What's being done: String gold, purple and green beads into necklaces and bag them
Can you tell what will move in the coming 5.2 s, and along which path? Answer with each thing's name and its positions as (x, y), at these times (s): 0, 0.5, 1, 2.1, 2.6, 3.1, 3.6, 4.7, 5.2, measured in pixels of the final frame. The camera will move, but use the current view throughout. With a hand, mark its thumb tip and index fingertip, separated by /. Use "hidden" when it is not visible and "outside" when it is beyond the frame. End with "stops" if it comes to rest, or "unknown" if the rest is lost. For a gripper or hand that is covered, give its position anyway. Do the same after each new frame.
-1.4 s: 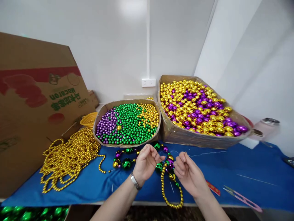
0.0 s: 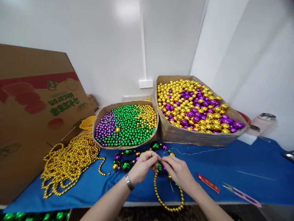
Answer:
left hand: (159, 156)/(160, 160) (161, 159)/(160, 166) (158, 156)/(160, 160) (156, 155)/(158, 160) (156, 155)/(157, 159) (159, 160)/(159, 164) (158, 159)/(160, 162) (153, 156)/(154, 164) (169, 168)/(168, 161)
right hand: (163, 162)/(160, 163) (158, 163)/(156, 168) (161, 165)/(163, 170) (162, 163)/(160, 159) (164, 163)/(161, 166) (158, 162)/(155, 165) (163, 166)/(164, 171) (170, 167)/(170, 168) (162, 149)/(163, 156)

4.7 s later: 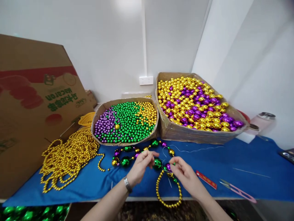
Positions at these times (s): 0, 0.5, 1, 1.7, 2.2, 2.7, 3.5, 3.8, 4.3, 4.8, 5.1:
gold, purple and green bead necklace: (158, 165) (154, 162) (162, 162) (158, 155) (158, 161) (157, 162) (156, 162) (157, 162) (152, 160) (157, 162) (158, 164)
pink thread snips: (238, 191) (238, 191) (238, 191) (220, 178) (211, 172) (163, 155) (162, 159) (163, 158) (185, 168) (190, 178) (190, 178)
red lighter: (206, 180) (206, 180) (206, 180) (206, 180) (206, 180) (206, 180) (206, 180) (206, 180) (206, 180) (201, 175) (181, 161)
thin white thread: (197, 150) (197, 150) (207, 147) (191, 148) (191, 148) (191, 148) (191, 148) (191, 148) (187, 147) (181, 148) (186, 148)
left hand: (153, 154)/(153, 161) (168, 165)/(167, 159) (172, 164)/(175, 158) (155, 144)/(153, 139) (161, 156)/(158, 149) (160, 160)/(157, 154) (160, 163)/(161, 151) (162, 164)/(163, 152) (152, 154)/(152, 142) (162, 162)/(160, 142) (166, 171)/(165, 146)
right hand: (170, 165)/(169, 166) (162, 146)/(163, 154) (180, 134)/(176, 139) (217, 175)/(213, 174) (212, 172)/(207, 169) (162, 155)/(164, 162) (164, 160)/(161, 158) (162, 159)/(159, 160) (182, 168)/(181, 165) (205, 176)/(203, 173) (179, 164)/(175, 163)

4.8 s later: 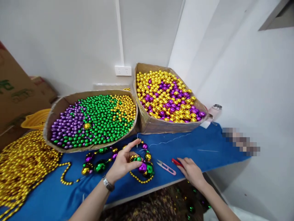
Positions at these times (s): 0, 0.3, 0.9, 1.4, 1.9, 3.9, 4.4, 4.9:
red lighter: (177, 163) (161, 157) (152, 155) (151, 156) (170, 155) (179, 164) stops
thin white thread: (161, 143) (165, 143) (171, 141) (172, 141) (169, 146) hidden hidden (164, 166)
left hand: (142, 162)/(140, 140) (147, 170)/(145, 143) (147, 169)/(147, 143) (148, 170)/(147, 143) (151, 165)/(149, 142) unknown
right hand: (180, 163)/(178, 160) (160, 159)/(156, 158) (147, 155)/(151, 157) (146, 156)/(151, 156) (167, 157)/(166, 154) unknown

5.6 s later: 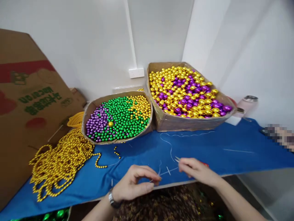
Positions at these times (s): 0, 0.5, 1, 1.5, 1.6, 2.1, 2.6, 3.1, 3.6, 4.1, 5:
pink thread snips: (181, 161) (186, 164) (190, 166) stops
long strand of small gold beads: (97, 161) (97, 161) (97, 161) (97, 161) (95, 162) (94, 162) (96, 163) (95, 162) (89, 166) (97, 162) (99, 164)
thin white thread: (171, 150) (166, 141) (169, 146) (164, 145) (163, 144) (161, 144) (162, 144) (162, 143) (164, 138) (158, 146) (160, 144)
left hand: (157, 186)/(165, 181) (165, 166)/(169, 165) (155, 169)/(157, 175) (128, 151)/(129, 157) (123, 149)/(124, 154) (122, 150)/(124, 153) (121, 150)/(122, 149) (121, 150)/(122, 150) (140, 149)/(145, 147) (137, 155)/(138, 156) (140, 158)/(141, 161)
right hand: (180, 163)/(181, 173) (169, 163)/(169, 165) (159, 161)/(153, 156) (137, 148)/(135, 151) (132, 146)/(132, 145) (132, 145)/(133, 142) (132, 145)/(134, 142) (131, 147)/(132, 146) (147, 151)/(146, 154) (150, 164)/(145, 163) (147, 161)/(143, 157)

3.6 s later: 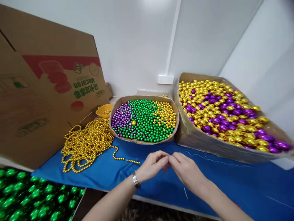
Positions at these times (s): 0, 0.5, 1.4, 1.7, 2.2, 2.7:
long strand of small gold beads: (119, 158) (125, 156) (126, 159) (126, 161) stops
thin white thread: (195, 155) (187, 162) (188, 160) (189, 160) (188, 160) (190, 160)
left hand: (167, 158)/(170, 157) (160, 162)/(160, 164) (164, 167)/(162, 170) (167, 175)/(164, 179) (162, 167)/(164, 171) (162, 165)/(163, 170)
right hand: (171, 162)/(170, 166) (175, 178)/(168, 174) (170, 173)/(165, 167) (167, 168)/(161, 166) (165, 171)/(161, 167) (176, 158)/(172, 160)

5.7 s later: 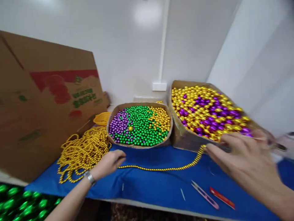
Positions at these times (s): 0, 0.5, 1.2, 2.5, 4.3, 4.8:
long strand of small gold beads: (161, 169) (178, 160) (152, 186) (155, 191) (178, 155) (200, 156)
thin white thread: hidden (210, 167) (198, 172) (198, 175) (196, 169) (201, 165)
left hand: (123, 158)/(126, 158) (165, 169)/(164, 170) (126, 182)/(128, 180) (122, 187)/(125, 187) (128, 156)/(129, 157) (119, 184)/(121, 179)

